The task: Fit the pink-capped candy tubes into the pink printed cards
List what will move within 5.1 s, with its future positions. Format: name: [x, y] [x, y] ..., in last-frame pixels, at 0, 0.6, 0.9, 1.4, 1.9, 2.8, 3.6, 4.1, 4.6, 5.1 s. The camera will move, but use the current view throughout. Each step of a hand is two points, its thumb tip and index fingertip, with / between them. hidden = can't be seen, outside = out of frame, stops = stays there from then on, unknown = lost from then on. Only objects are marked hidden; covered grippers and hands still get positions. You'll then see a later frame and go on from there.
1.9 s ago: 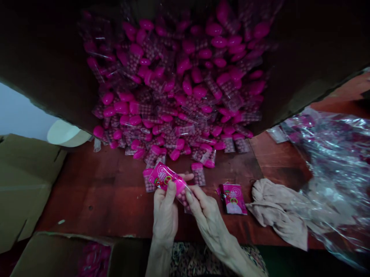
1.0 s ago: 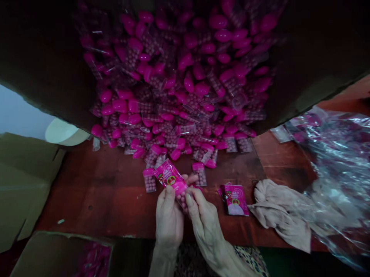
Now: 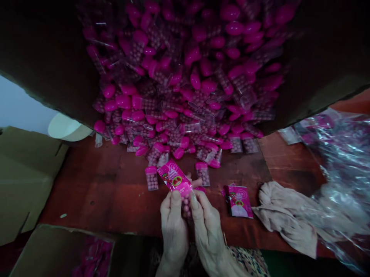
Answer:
pink printed card sleeve: [175, 178] [173, 176] [174, 179] [174, 182] [164, 182] [174, 178] [164, 179] [160, 181] [161, 179] [161, 177]
pink-capped candy tube: [186, 202] [183, 197] [185, 201] [185, 202] [181, 199] [184, 197] [177, 197] [175, 200] [174, 199] [173, 196]
left hand: [177, 188]/[190, 183] [179, 186]/[186, 178] [180, 190]/[186, 180] [182, 193]/[187, 183] [171, 192]/[182, 188] [179, 186]/[188, 180] [167, 187]/[177, 180] [162, 188]/[169, 179] [165, 189]/[170, 178] [153, 188]/[173, 179]
right hand: [194, 197]/[182, 197] [189, 195]/[182, 195] [191, 199]/[182, 200] [191, 200]/[181, 201] [182, 203]/[176, 201] [189, 197]/[179, 195] [176, 204]/[174, 217] [176, 204]/[179, 221] [175, 203]/[175, 219] [176, 199]/[175, 217]

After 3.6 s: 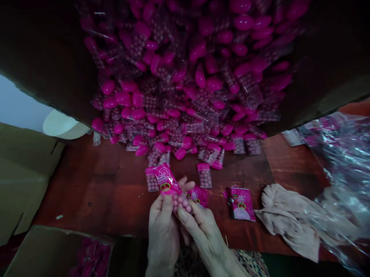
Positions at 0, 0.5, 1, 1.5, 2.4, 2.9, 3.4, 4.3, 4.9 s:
pink printed card sleeve: [166, 181] [162, 184] [163, 181] [163, 179] [163, 177] [167, 182] [169, 177] [172, 176] [173, 176]
pink-capped candy tube: [180, 200] [177, 203] [176, 202] [175, 200] [178, 197] [186, 206] [179, 200] [181, 199] [181, 195]
left hand: [169, 190]/[180, 182] [164, 191]/[170, 180] [167, 192]/[172, 180] [155, 191]/[175, 181] [170, 199]/[183, 189] [171, 197]/[189, 195] [166, 193]/[169, 187] [166, 194]/[169, 196] [167, 193]/[170, 202]
right hand: [179, 208]/[176, 222] [179, 209]/[181, 226] [178, 207]/[177, 223] [179, 203]/[177, 222] [180, 203]/[177, 219] [193, 206]/[197, 226] [188, 202]/[181, 219] [180, 203]/[179, 222] [183, 202]/[181, 218]

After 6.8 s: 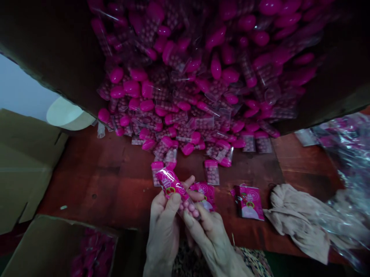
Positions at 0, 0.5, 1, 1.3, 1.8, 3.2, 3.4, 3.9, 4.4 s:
pink printed card sleeve: [172, 186] [178, 190] [177, 192] [176, 194] [183, 191] [193, 212] [194, 217] hidden hidden
pink-capped candy tube: [185, 203] [188, 204] [193, 207] [194, 207] [197, 208] [202, 223] [205, 229] hidden hidden
left hand: [180, 188]/[186, 185] [177, 197]/[187, 185] unknown
right hand: [184, 211]/[185, 226] [191, 209]/[179, 229] [189, 211]/[192, 233] [191, 210]/[190, 225] [192, 211]/[201, 242] [201, 240]/[197, 268] [201, 246]/[196, 274] [276, 230]/[264, 218] [308, 225]/[295, 214]

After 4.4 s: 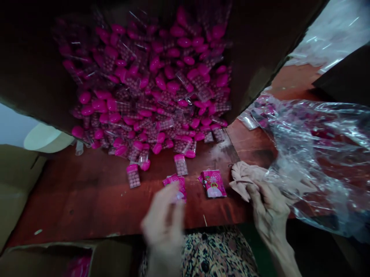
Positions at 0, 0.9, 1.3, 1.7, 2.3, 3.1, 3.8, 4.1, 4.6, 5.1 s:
pink printed card sleeve: [176, 187] [176, 186] [176, 188] [174, 188] [167, 186] [149, 174] [151, 171] [155, 168] stops
pink-capped candy tube: [181, 165] [181, 165] [181, 165] [181, 165] [181, 165] [181, 164] [170, 184] stops
left hand: [205, 207]/[206, 192] [168, 186]/[170, 180] [165, 187]/[159, 180] [174, 185]/[173, 183] [164, 179]/[162, 178] [139, 166]/[137, 165] [143, 164]/[144, 165] [150, 165]/[151, 166] [161, 168]/[161, 163] [160, 168]/[161, 163]
right hand: [250, 187]/[246, 184] [180, 190]/[176, 189] [184, 189]/[178, 188] [180, 193]/[179, 184] [172, 186]/[169, 186] [179, 171]/[182, 162] [171, 190]/[168, 177] stops

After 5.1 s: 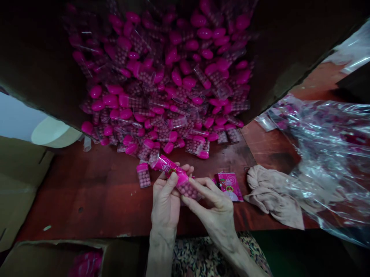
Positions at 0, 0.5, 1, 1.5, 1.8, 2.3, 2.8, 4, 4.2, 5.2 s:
pink printed card sleeve: [170, 168] [168, 175] [166, 173] [165, 172] [165, 174] [164, 175] [187, 177] [167, 167] [169, 169] [167, 173]
pink-capped candy tube: [187, 187] [190, 190] [186, 190] [183, 190] [189, 187] [184, 190] [187, 205] [174, 190] [176, 190] [178, 191]
left hand: [177, 171]/[176, 165] [172, 176]/[180, 167] [174, 173]/[186, 174] [165, 172]/[186, 171] [173, 175]/[189, 172] [178, 182]/[184, 177] [193, 193]/[194, 193] [161, 176]/[171, 176] [162, 177]/[173, 181] [163, 183]/[170, 184]
right hand: [188, 195]/[186, 179] [189, 198]/[187, 185] [189, 197]/[184, 184] [188, 196]/[183, 185] [190, 197]/[192, 180] [188, 202]/[189, 184] [189, 173]/[189, 181] [175, 197]/[178, 187] [175, 194]/[173, 193] [182, 191]/[178, 192]

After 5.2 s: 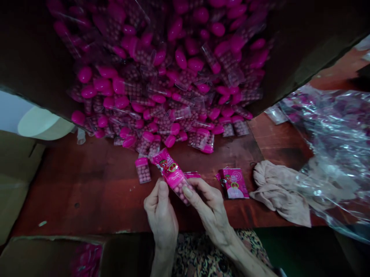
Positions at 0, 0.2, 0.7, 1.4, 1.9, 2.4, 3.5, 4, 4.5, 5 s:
pink printed card sleeve: [169, 169] [170, 168] [164, 173] [158, 189] [165, 187] [163, 175] [176, 179] [179, 179] [104, 203] hidden
pink-capped candy tube: [181, 189] [182, 187] [181, 189] [180, 206] [184, 204] [178, 194] [185, 190] [187, 190] [115, 211] hidden
left hand: [164, 181]/[172, 182] [167, 180]/[173, 180] [170, 184]/[173, 178] [167, 193]/[176, 188] [174, 200]/[185, 193] [169, 184]/[182, 182] [180, 191]/[186, 194] [183, 192]/[187, 195] [111, 215]/[123, 209] unknown
right hand: [185, 189]/[181, 189] [186, 188]/[182, 187] [180, 196]/[179, 192] [182, 209]/[178, 207] [185, 209]/[180, 202] [179, 205]/[177, 205] [180, 201]/[187, 203] [182, 199]/[187, 201] [208, 200]/[209, 194] [281, 192]/[277, 181]

